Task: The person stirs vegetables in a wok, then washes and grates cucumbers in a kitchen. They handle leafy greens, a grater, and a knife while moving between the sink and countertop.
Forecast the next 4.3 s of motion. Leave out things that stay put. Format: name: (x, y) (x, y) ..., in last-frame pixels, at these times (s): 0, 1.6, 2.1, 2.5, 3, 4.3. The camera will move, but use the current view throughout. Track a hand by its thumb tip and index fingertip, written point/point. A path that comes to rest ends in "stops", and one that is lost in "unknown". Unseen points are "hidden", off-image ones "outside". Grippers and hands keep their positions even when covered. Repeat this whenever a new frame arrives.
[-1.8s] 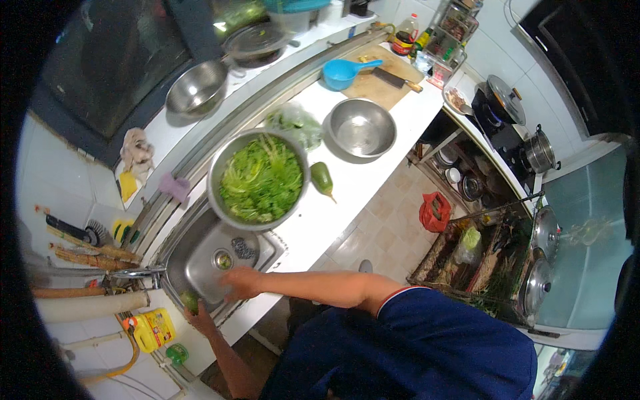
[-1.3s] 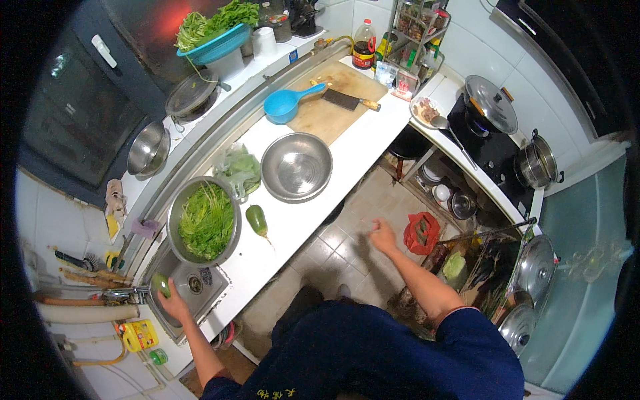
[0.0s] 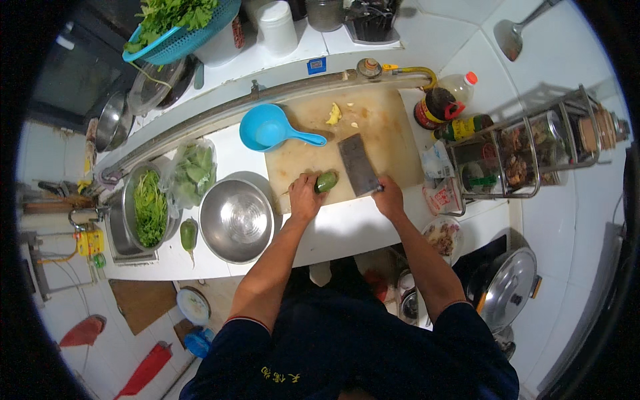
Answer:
slender green radish: (325, 182) (309, 177) stops
plump green radish: (189, 235) (191, 232) (189, 242) (348, 208) (336, 185) (336, 185)
cleaver with wooden handle: (360, 168) (363, 185) (370, 192) (392, 195) (363, 194) (342, 181)
left hand: (326, 192)/(320, 174) (190, 224)/(183, 221) (198, 244)/(174, 237) (348, 220)/(339, 194) (338, 199)/(329, 173) (338, 202)/(322, 179)
right hand: (373, 192)/(379, 179) (378, 207)/(384, 208) (382, 215)/(388, 217) (397, 219)/(400, 224) (377, 219)/(385, 221) (359, 204)/(365, 203)

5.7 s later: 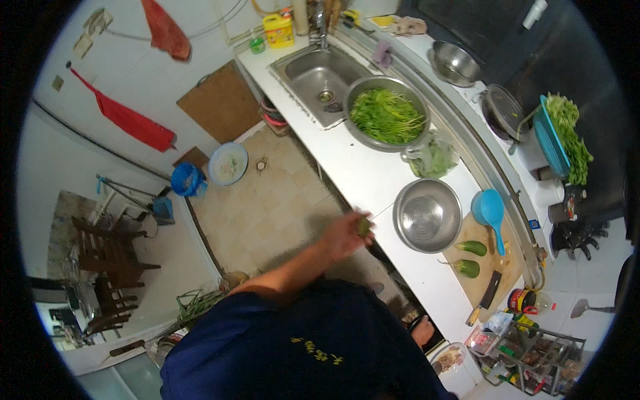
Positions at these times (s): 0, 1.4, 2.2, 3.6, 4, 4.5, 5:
left hand: (357, 213)/(369, 216) (196, 141)/(205, 144) (303, 34)/(298, 48) (314, 50)/(316, 58) (314, 45)/(313, 45) (308, 73)/(308, 71) (231, 120)/(230, 116)
right hand: (424, 314)/(420, 326) (287, 153)/(293, 167) (334, 61)/(326, 63) (314, 55)/(324, 62) (334, 91)/(339, 95) (323, 92)/(333, 87) (284, 93)/(288, 89)

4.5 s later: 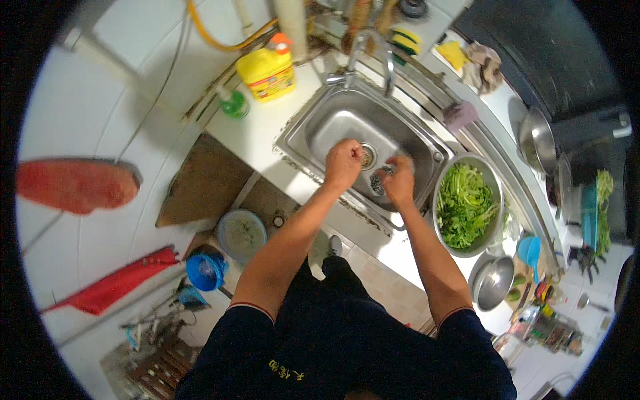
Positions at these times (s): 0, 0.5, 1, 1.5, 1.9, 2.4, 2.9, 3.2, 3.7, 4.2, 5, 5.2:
white plastic grater: hidden hidden hidden hidden hidden (348, 226) (362, 294) (462, 322) (483, 294) (475, 284) (483, 286) (481, 286)
left hand: (361, 158)/(359, 153) (258, 237)/(253, 232) (258, 324)/(258, 323) (266, 327)/(266, 325) (266, 325)/(267, 324) (257, 305)/(259, 303) (340, 323)/(344, 318) (443, 333)/(439, 332) (474, 298)/(468, 298) (469, 292)/(455, 291) (481, 297)/(466, 301) (479, 297)/(466, 302)
right hand: (383, 176)/(394, 166) (348, 217)/(351, 209) (355, 238)/(361, 233) (375, 199)/(385, 198) (378, 197)/(386, 199) (347, 241)/(354, 243) (356, 334)/(353, 334) (436, 348)/(429, 349) (480, 320)/(474, 321) (505, 289)/(497, 299) (490, 308)/(502, 297) (488, 305)/(500, 295)

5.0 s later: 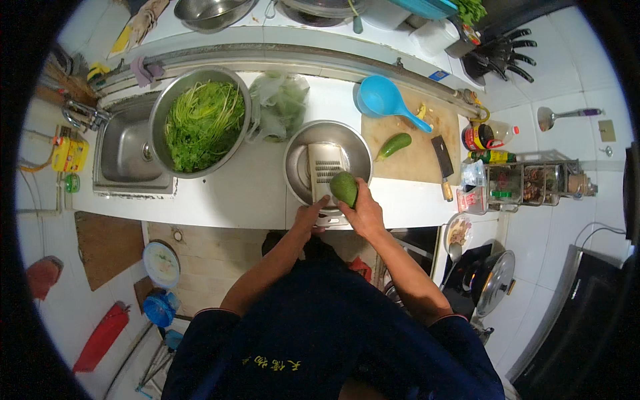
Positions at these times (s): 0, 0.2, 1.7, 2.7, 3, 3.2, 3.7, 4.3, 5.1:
plump green radish: (345, 189) (337, 188) (329, 155) (339, 156) (348, 185) (347, 184) (338, 152) (333, 168) (334, 155)
right hand: (342, 204)/(359, 179) (335, 202)/(355, 178) (327, 164)/(345, 153) (345, 151)/(349, 160) (360, 180)/(355, 188) (348, 195)/(361, 178) (336, 164)/(347, 143) (335, 180)/(345, 156) (333, 164)/(346, 145)

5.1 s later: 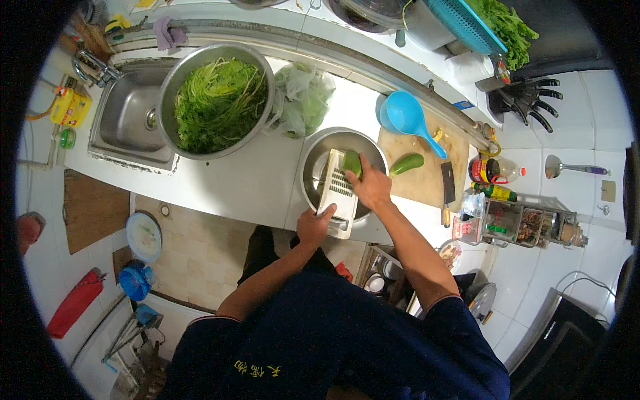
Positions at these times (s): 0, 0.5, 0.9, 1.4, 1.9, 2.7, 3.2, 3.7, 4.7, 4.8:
plump green radish: (352, 165) (352, 165) (354, 158) (360, 194) (359, 160) (349, 180) (351, 164) (349, 158) (348, 162) (351, 157)
right hand: (347, 173)/(363, 155) (347, 174)/(363, 157) (349, 164)/(366, 152) (362, 198)/(366, 195) (352, 171)/(367, 158) (346, 191)/(360, 173) (347, 172)/(362, 163) (345, 165)/(359, 153) (343, 169)/(358, 156) (345, 164)/(361, 154)

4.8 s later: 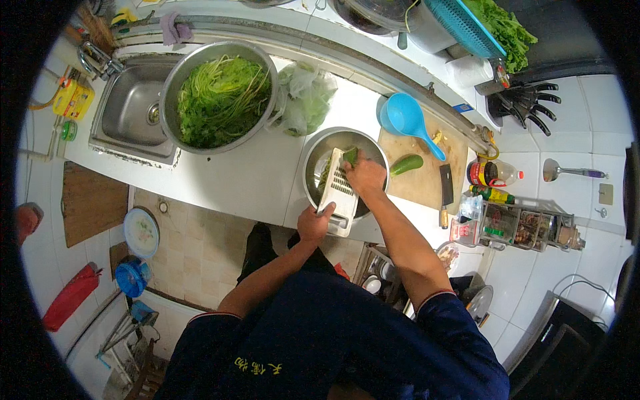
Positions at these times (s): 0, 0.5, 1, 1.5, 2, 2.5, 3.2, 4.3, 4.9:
plump green radish: (350, 157) (358, 196) (355, 192) (353, 192) (350, 196) (350, 194) (353, 163) (359, 191) (353, 163)
right hand: (345, 164)/(360, 154) (362, 198)/(361, 201) (353, 199)/(368, 186) (348, 199)/(363, 188) (348, 206)/(361, 193) (347, 198)/(361, 186) (349, 169)/(363, 166) (355, 201)/(370, 187) (348, 168)/(362, 160)

